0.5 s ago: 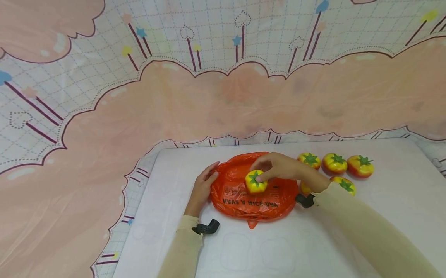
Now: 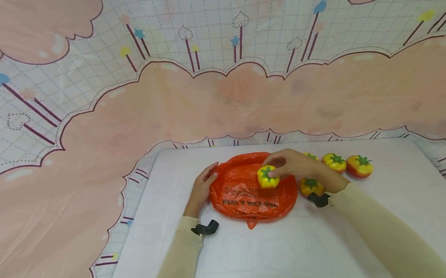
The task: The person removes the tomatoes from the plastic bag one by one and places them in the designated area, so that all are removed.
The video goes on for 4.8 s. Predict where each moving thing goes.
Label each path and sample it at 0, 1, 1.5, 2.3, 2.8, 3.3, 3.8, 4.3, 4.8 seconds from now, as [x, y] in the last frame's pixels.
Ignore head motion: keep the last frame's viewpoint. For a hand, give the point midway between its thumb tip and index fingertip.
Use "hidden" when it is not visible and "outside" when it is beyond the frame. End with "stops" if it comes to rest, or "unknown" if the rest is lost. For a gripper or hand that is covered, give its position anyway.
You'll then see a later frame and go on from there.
yellow-red tomato: [268, 177] [298, 174] [307, 172] [323, 169] [338, 169] [357, 171] [370, 177] [371, 183] [368, 186]
right hand: [260, 172] [291, 168] [301, 166] [318, 162] [333, 160] [351, 163] [365, 170] [367, 176] [366, 179]

